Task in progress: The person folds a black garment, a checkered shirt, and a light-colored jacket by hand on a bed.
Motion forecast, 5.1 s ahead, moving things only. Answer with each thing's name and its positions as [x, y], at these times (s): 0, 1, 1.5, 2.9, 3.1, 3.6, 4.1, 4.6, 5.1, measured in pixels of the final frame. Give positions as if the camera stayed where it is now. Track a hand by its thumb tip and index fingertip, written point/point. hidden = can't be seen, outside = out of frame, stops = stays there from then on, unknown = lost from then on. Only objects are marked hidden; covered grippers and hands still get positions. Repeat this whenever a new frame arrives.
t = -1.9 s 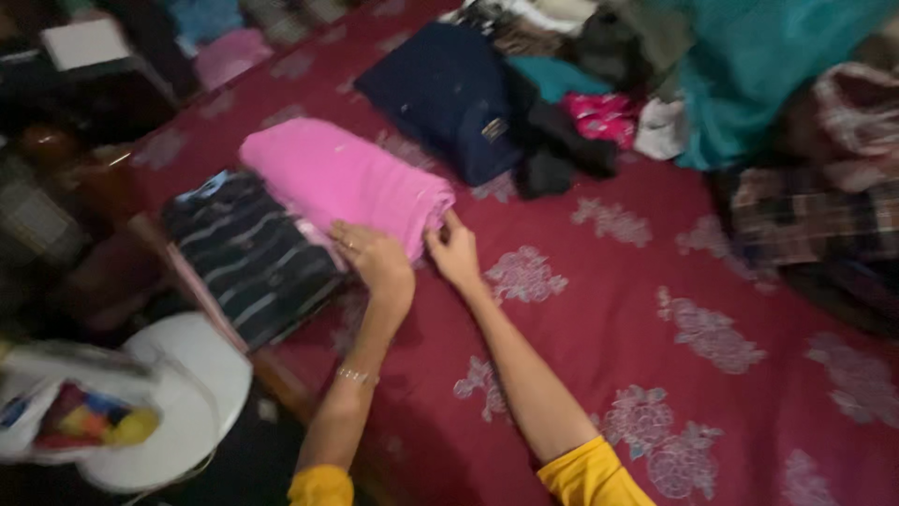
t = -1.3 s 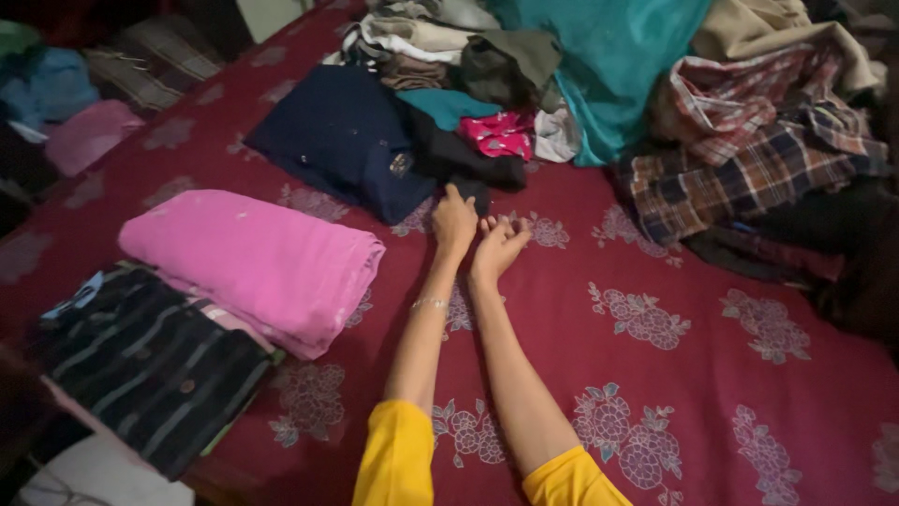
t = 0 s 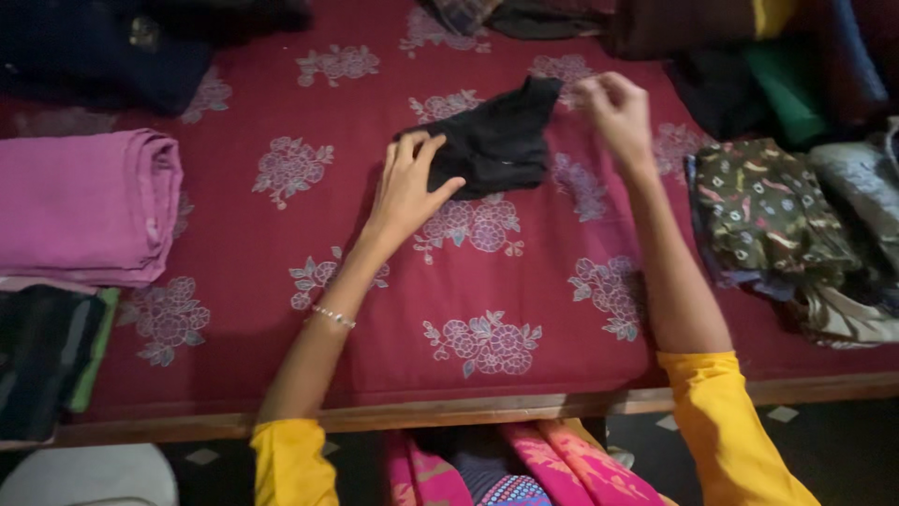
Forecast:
black shorts with white print: [485, 143] [525, 186] [520, 128] [453, 125] [438, 127] [443, 125] [450, 124] [451, 128] [453, 141]
left hand: [454, 183]/[441, 135] [416, 195]/[445, 159] [412, 135]/[393, 135] [337, 98]/[320, 78] [506, 183]/[507, 173] [527, 234]/[520, 213] [549, 222]/[546, 217] [533, 262]/[529, 252] [524, 290]/[522, 288]
right hand: [587, 83]/[577, 88] [811, 52]/[765, 57] [601, 102]/[618, 78] [558, 132]/[562, 108] [550, 134]/[541, 108] [544, 136]/[539, 118] [556, 133]/[546, 118] [560, 149]/[547, 136] [563, 185]/[551, 181]

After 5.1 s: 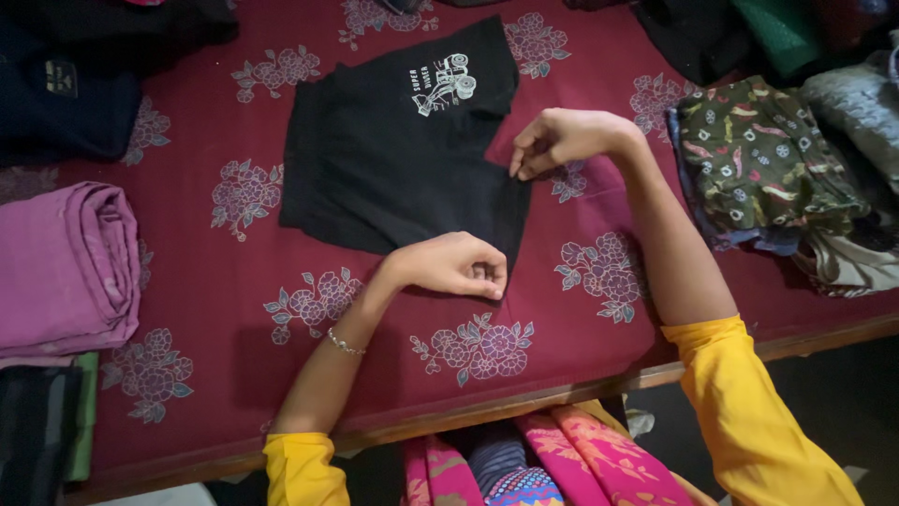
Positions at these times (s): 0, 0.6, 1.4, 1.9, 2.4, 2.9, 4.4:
left hand: [498, 292]/[497, 289] [495, 104]/[489, 84] [476, 24]/[475, 24] [479, 11]/[475, 6] [481, 4]/outside [487, 22]/[482, 12] outside
right hand: [527, 175]/[516, 172] [512, 114]/[520, 96] [504, 109]/[508, 96] [519, 110]/[527, 109] [513, 89]/[525, 101] [515, 84]/[519, 97] [514, 82]/[522, 90]

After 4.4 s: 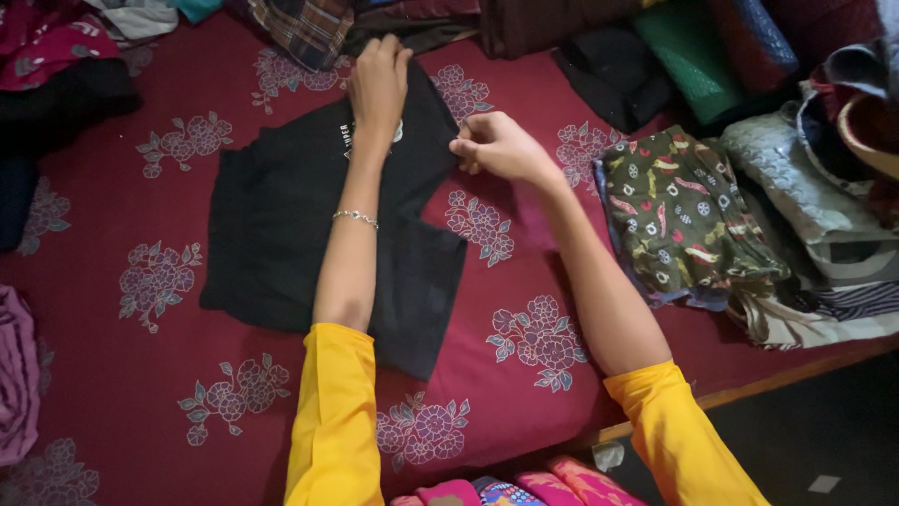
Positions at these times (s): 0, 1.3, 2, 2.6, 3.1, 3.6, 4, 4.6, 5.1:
black shorts with white print: [337, 222] [335, 224] [335, 228] [358, 214] [353, 219] [328, 239] [344, 240] [336, 226] [358, 264]
left hand: [406, 45]/[398, 49] [391, 53]/[391, 49] [406, 70]/[412, 52] [252, 147]/[240, 133] [231, 217]/[199, 226] [191, 277]/[198, 273] [219, 294]/[245, 255] [240, 277]/[244, 259] [252, 319]/[226, 334]
right hand: [453, 145]/[463, 152] [462, 153]/[460, 155] [460, 155]/[468, 137] [477, 155]/[475, 139] [462, 154]/[473, 148] [412, 356]/[404, 343] [487, 298]/[407, 226] [436, 333]/[374, 320] [434, 240]/[424, 224]

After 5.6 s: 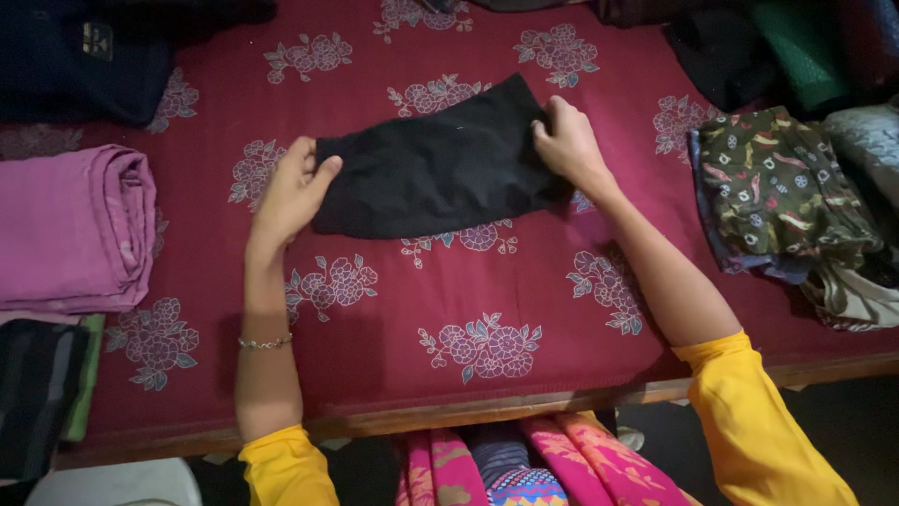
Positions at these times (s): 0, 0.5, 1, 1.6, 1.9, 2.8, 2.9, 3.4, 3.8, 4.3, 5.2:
black shorts with white print: [438, 169] [442, 171] [444, 175] [453, 180] [464, 189] [445, 176] [442, 175] [434, 190] [435, 147] [503, 138] [462, 150]
left hand: [340, 162]/[329, 165] [343, 156]/[329, 159] [347, 189]/[335, 199] [358, 225]/[351, 221] [377, 273]/[350, 253] [344, 215]/[343, 205] [336, 218]/[337, 209] [331, 223]/[332, 215] [302, 196]/[297, 181] [338, 162]/[320, 148] [426, 199]/[391, 132]
right hand: [535, 121]/[548, 108] [520, 121]/[543, 54] [521, 111]/[527, 66] [510, 112]/[518, 72] [497, 128]/[495, 87] [530, 103]/[537, 101] [535, 95]/[537, 92] [527, 124]/[514, 107] [596, 75]/[608, 76] [651, 69]/[654, 58] [483, 131]/[496, 80]

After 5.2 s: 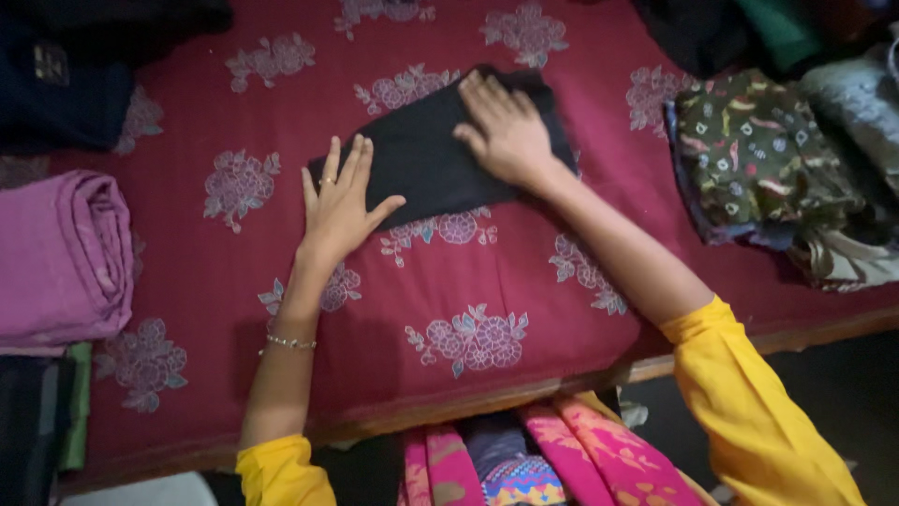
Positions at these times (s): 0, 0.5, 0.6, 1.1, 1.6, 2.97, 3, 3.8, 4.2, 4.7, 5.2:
black shorts with white print: [435, 152] [456, 144] [456, 144] [511, 117] [468, 155] [458, 135] [456, 135] [716, 136] [706, 138] [716, 146] [718, 169]
left hand: [404, 204]/[363, 140] [423, 206]/[393, 143] [445, 181]/[428, 131] [557, 153]/[519, 86] [390, 95]/[414, 110] [429, 119]/[444, 111] [427, 118]/[444, 108] [685, 137]/[676, 123] [670, 158]/[621, 132] [688, 137]/[654, 126] [638, 148]/[588, 135]
right hand: [455, 131]/[463, 78] [532, 100]/[568, 81] [521, 125]/[550, 111] [587, 46]/[572, 41] [498, 108]/[478, 76] [459, 137]/[472, 84] [459, 131]/[477, 77] [788, 107]/[786, 54] [694, 116]/[707, 70] [695, 119]/[712, 68] [685, 143]/[720, 95]

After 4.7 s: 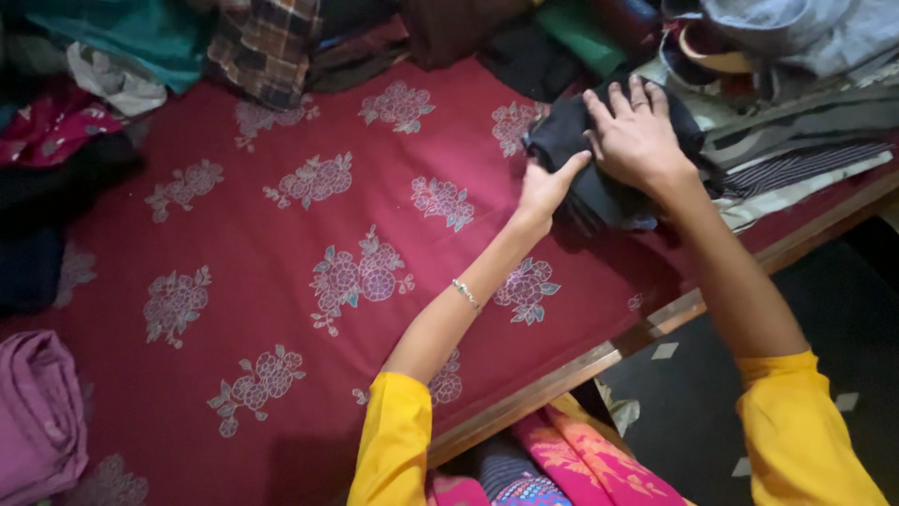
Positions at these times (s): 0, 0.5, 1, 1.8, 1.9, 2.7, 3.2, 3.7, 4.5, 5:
black shorts with white print: [611, 155] [616, 175] [629, 164] stops
navy and orange checkered shirt: [264, 49] [264, 49] [289, 14] [392, 169] [400, 198] [349, 308] [265, 343] [305, 305] [286, 310] [316, 273]
left hand: [585, 151]/[561, 146] [547, 170]/[506, 165] [263, 61]/[282, 59] [440, 247]/[440, 246] [487, 282]/[498, 292] [503, 351]/[463, 331] [463, 255]/[446, 238] [311, 214]/[326, 205] [299, 325]/[304, 305] [216, 347]/[131, 414]
right hand: [589, 135]/[591, 90] [586, 157]/[602, 111] [397, 175]/[390, 147] [444, 115]/[420, 127] [435, 137]/[428, 144] [385, 237]/[386, 231] [358, 217]/[334, 147] [422, 235]/[376, 196] [461, 206]/[417, 176] [514, 210]/[487, 161]

